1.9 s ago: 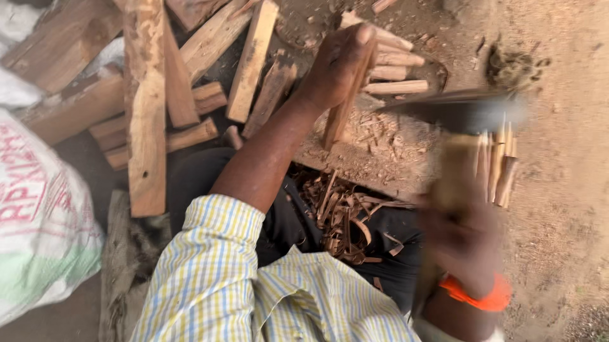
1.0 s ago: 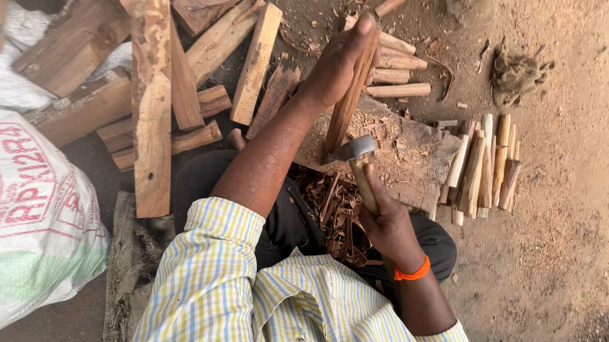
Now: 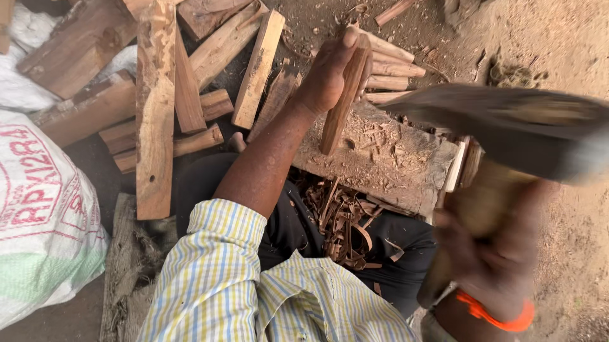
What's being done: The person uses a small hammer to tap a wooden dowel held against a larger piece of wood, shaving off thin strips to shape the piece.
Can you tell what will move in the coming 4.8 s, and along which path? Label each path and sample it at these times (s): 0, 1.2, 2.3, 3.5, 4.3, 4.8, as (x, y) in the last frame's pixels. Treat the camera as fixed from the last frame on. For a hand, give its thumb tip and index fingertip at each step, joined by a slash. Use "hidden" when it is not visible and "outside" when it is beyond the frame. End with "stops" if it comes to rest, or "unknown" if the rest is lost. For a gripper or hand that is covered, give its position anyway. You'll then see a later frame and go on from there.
small adze hammer with wooden handle: (502, 176) (372, 162) (416, 159) (416, 156) (384, 162) (463, 173)
left hand: (346, 45)/(362, 73) (348, 42)/(361, 68) (346, 47)/(382, 62) (354, 52)/(373, 80) (350, 43)/(362, 72) (361, 80)/(389, 83)
right hand: (429, 212)/(448, 186) (382, 203)/(390, 164) (404, 201)/(414, 167) (405, 214)/(421, 171) (372, 201)/(393, 156) (420, 217)/(436, 182)

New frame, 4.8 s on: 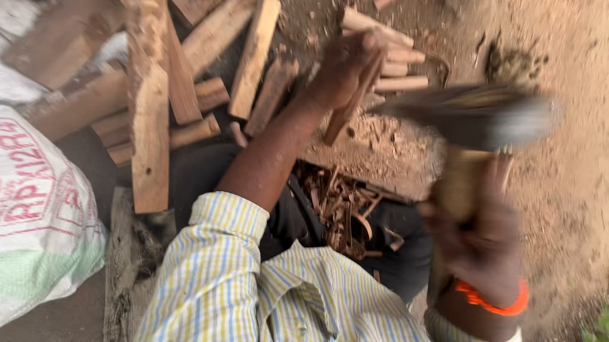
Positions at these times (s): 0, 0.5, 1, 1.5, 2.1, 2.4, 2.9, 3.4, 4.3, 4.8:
small adze hammer with wooden handle: (468, 163) (369, 160) (367, 157) (370, 156) (404, 150) (466, 161) (502, 163) (486, 171) (393, 153) (397, 158)
reddish-brown wooden dowel: (355, 93) (346, 85) (348, 83) (353, 80) (347, 79) (348, 91) (344, 90) (346, 98) (340, 80) (344, 80)
left hand: (365, 66)/(394, 70) (340, 22)/(359, 52) (352, 30)/(369, 57) (350, 27)/(376, 40) (335, 21)/(362, 53) (353, 32)/(367, 61) (345, 36)/(360, 65) (355, 41)/(365, 71) (343, 27)/(361, 55) (359, 18)/(358, 37)
right hand: (423, 208)/(441, 172) (372, 205)/(383, 159) (371, 198)/(377, 156) (377, 201)/(381, 161) (396, 201)/(421, 150) (423, 207)/(475, 162) (439, 210)/(513, 160) (416, 205)/(450, 168) (385, 202)/(403, 152) (381, 209)/(396, 157)

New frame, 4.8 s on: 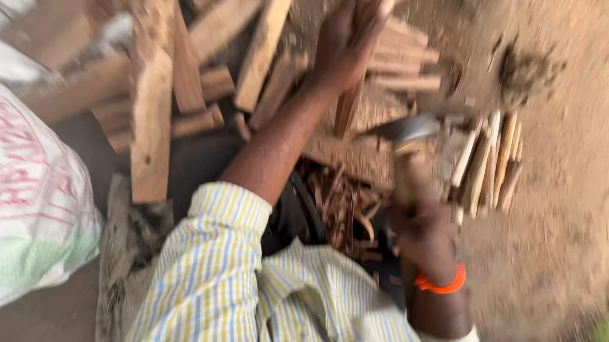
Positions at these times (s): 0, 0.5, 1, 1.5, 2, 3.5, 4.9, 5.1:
small adze hammer with wooden handle: (407, 155) (388, 158) (448, 150) (387, 151) (492, 173) (414, 176) (419, 143) (566, 179)
reddish-brown wooden dowel: (357, 71) (360, 76) (367, 74) (361, 90) (354, 80) (351, 89) (371, 84) (370, 88)
left hand: (377, 6)/(374, 27) (380, 7)/(375, 21) (378, 11)/(392, 46) (378, 31)/(399, 50) (368, 14)/(376, 45) (358, 30)/(355, 61) (382, 32)/(391, 66) (383, 33)/(389, 68)
right hand: (388, 206)/(407, 154) (379, 200)/(398, 156) (418, 204)/(458, 153) (379, 197)/(405, 144) (429, 212)/(479, 176) (385, 209)/(398, 192) (400, 192)/(441, 141) (470, 216)/(555, 177)

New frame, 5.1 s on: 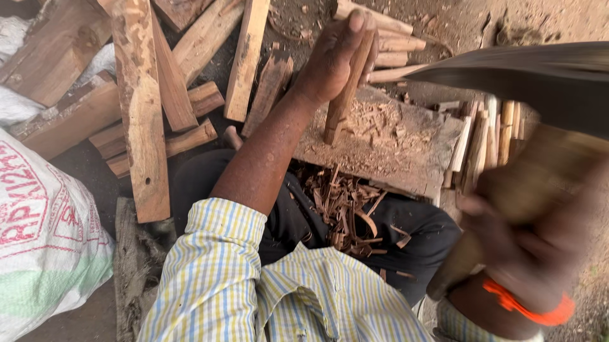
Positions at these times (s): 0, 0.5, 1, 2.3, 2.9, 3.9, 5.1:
small adze hammer with wooden handle: (554, 157) (593, 154) outside (379, 146) (421, 135) (375, 150) (398, 137)
reddish-brown wooden dowel: (348, 84) (345, 85) (349, 80) (342, 79) (337, 81) (341, 68) (346, 88)
left hand: (352, 26)/(367, 60) (358, 22)/(370, 56) (356, 23)/(368, 53) (346, 15)/(370, 41) (342, 14)/(384, 23) (342, 6)/(371, 31) (355, 18)/(367, 51)
right hand: (461, 203)/(541, 156) (478, 203)/(505, 172) (452, 200)/(521, 134) (381, 190)/(389, 146) (409, 185)/(431, 138) (377, 190)/(384, 145) (397, 187)/(416, 131)

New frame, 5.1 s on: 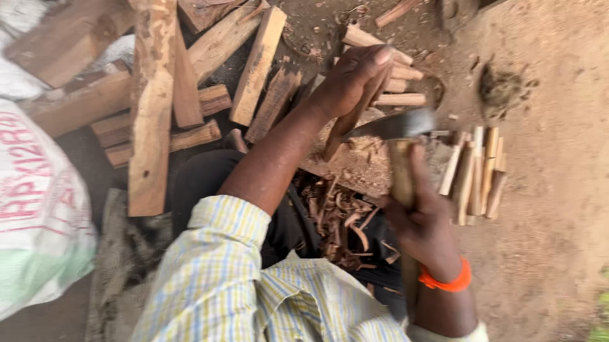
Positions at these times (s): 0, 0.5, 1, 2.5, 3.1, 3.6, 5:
small adze hammer with wooden handle: (401, 157) (404, 153) (399, 159) (363, 171) (403, 157) (398, 159) (404, 166)
reddish-brown wooden dowel: (357, 106) (356, 106) (357, 105) (355, 95) (353, 110) (352, 107) (345, 100)
left hand: (375, 46)/(378, 76) (374, 47)/(379, 75) (374, 45)/(382, 79) (373, 33)/(380, 69) (378, 54)/(381, 82) (376, 47)/(385, 70) (364, 37)/(371, 70)
right hand: (394, 204)/(418, 153) (393, 203)/(419, 151) (386, 207)/(410, 153) (358, 210)/(375, 166) (394, 211)/(422, 155) (391, 206)/(422, 156) (381, 227)/(385, 193)

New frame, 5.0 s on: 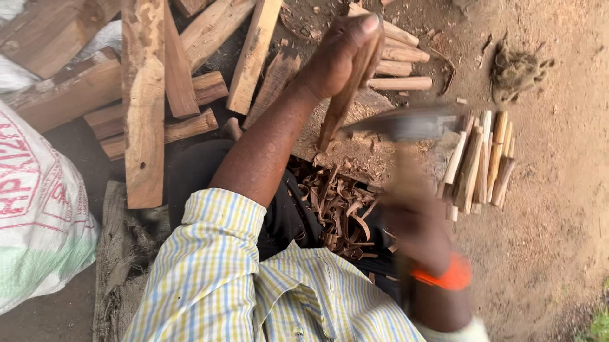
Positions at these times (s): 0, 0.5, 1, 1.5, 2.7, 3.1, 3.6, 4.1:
small adze hammer with wooden handle: (408, 157) (410, 164) (399, 165) (564, 171) (411, 157) (495, 171) (471, 182) (426, 178)
reddish-brown wooden dowel: (347, 88) (346, 87) (348, 85) (353, 94) (350, 93) (347, 76) stops
left hand: (367, 21)/(375, 57) (365, 16)/(370, 51) (370, 18)/(374, 55) (379, 28)/(388, 63) (373, 17)/(382, 54) outside/(379, 41) outside/(375, 34) (362, 2)/(377, 35)
right hand: (385, 219)/(388, 185) (385, 207)/(405, 153) (374, 205)/(393, 160) (428, 218)/(473, 167) (392, 200)/(426, 151) (427, 214)/(481, 163) (413, 212)/(456, 174) (398, 213)/(432, 165)

